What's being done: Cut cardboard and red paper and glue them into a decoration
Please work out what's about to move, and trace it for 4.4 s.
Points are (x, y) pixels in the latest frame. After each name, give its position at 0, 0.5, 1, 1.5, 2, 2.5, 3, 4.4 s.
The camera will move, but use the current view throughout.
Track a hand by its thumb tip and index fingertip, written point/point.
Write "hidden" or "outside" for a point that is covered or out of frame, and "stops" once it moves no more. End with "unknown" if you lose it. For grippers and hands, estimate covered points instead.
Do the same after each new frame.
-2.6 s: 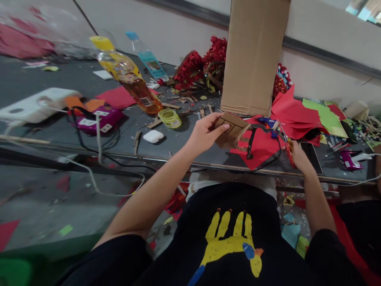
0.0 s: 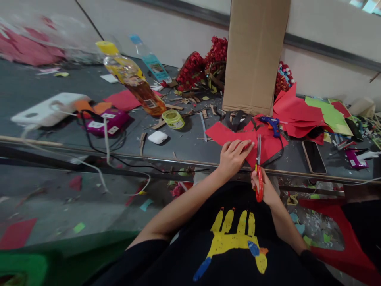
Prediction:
red-handled scissors: hidden (272, 182) (269, 181) (269, 180) (269, 170) (267, 160) (268, 156) (287, 149)
curved cardboard piece with red paper and dark strips: (233, 134) (237, 146) (238, 148) (237, 151) (235, 147) (229, 142) (232, 145) (229, 143)
left hand: (245, 152)/(255, 145) (228, 149)/(219, 140) (225, 149)/(217, 147) (223, 152)/(213, 151) (222, 150)/(210, 149) (215, 147)/(204, 146) (218, 149)/(207, 148) (217, 148)/(208, 148)

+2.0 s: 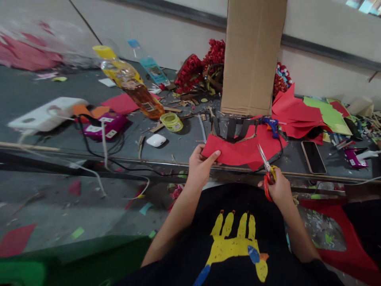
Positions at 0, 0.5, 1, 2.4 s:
red-handled scissors: (268, 171) (267, 161) (268, 156) (286, 149)
right hand: (264, 180)/(269, 172) (266, 170)/(269, 162) (264, 165)/(270, 158) (279, 150)/(279, 152)

